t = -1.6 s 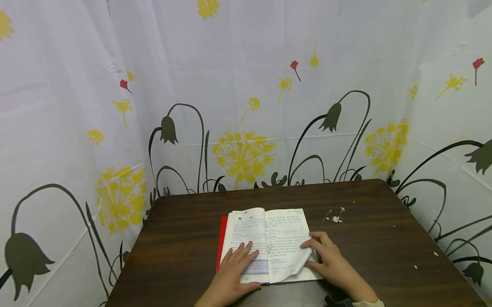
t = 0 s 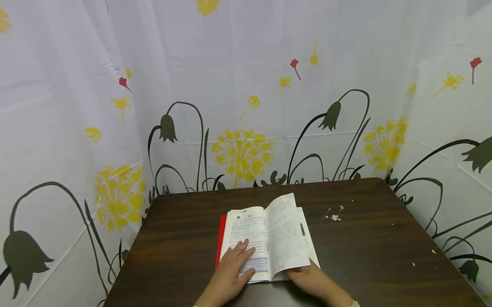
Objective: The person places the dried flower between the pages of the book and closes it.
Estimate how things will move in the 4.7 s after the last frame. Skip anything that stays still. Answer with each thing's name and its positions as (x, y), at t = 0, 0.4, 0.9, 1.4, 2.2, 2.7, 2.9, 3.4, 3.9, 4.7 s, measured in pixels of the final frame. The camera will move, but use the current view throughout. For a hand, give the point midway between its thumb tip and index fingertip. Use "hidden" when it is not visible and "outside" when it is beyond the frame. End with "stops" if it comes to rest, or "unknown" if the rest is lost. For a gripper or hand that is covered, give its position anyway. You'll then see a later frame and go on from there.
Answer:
yellow dried flower on a stem: (341, 209) (341, 209) (341, 209) (341, 209) (341, 209) (341, 209) (341, 209) (341, 209) (349, 218) (355, 217)
left hand: (245, 257) (237, 249) (224, 244) (216, 249) (252, 262) stops
right hand: (266, 258) (258, 272) (257, 275) (259, 274) (259, 271) (280, 248) (312, 227) (331, 224) (340, 229) (344, 229)

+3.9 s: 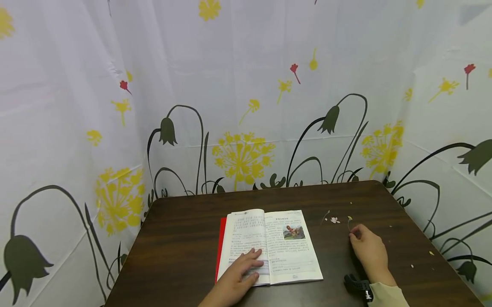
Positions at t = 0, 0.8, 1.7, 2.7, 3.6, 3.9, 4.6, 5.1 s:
yellow dried flower on a stem: (349, 220) (354, 219) (346, 224) (343, 219) (299, 224) (279, 233) (271, 245) (270, 244)
right hand: (339, 232) (343, 231) (337, 230) (339, 233) (296, 241) (276, 252) (269, 262) (266, 265)

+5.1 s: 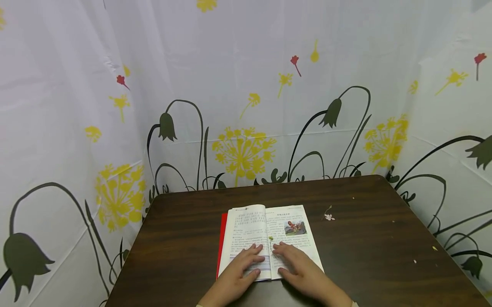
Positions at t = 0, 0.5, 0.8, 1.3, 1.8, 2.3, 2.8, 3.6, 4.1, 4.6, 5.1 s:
left hand: (254, 263) (254, 262) (254, 263) (253, 263) (254, 263) (254, 263) (254, 264) (254, 263) (250, 262) (251, 259) (238, 244)
right hand: (266, 261) (265, 261) (271, 264) (294, 257) (295, 257) (290, 250) (294, 233) (279, 240) (265, 255) (262, 265) (259, 269)

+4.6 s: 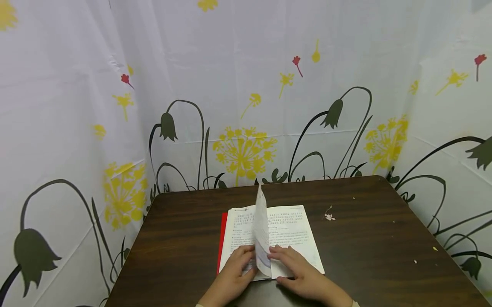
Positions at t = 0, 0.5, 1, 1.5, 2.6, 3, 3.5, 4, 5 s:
pink dried flower: (330, 217) (330, 217) (330, 217) (330, 217) (330, 217) (328, 218) (327, 218) (328, 218) (314, 227)
left hand: (250, 258) (238, 243) (247, 249) (255, 258) (257, 263) stops
right hand: (262, 264) (259, 269) (255, 274) (257, 270) (287, 243) (318, 221) (318, 217) (319, 218) (304, 227)

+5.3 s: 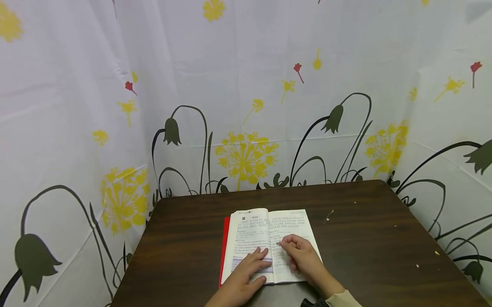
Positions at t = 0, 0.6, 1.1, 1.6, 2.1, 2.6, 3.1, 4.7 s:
left hand: (260, 269) (260, 268) (260, 268) (260, 268) (260, 268) (260, 268) (260, 268) (250, 261)
right hand: (272, 241) (271, 244) (274, 242) (297, 259) (303, 260) (303, 260) (298, 253) (270, 263)

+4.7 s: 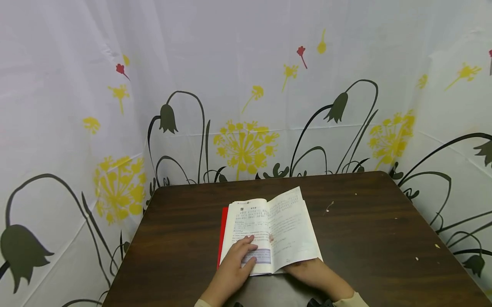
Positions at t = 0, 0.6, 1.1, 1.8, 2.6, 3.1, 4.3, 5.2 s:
thin dried sprig with a small bud: (331, 206) (331, 206) (331, 206) (331, 206) (331, 206) (331, 206) (329, 219) (277, 237)
left hand: (247, 253) (242, 246) (229, 239) (252, 254) (252, 256) (252, 257) (245, 251) (220, 240)
right hand: (267, 256) (260, 263) (259, 263) (260, 263) (295, 230) (314, 221) (327, 227) (276, 242)

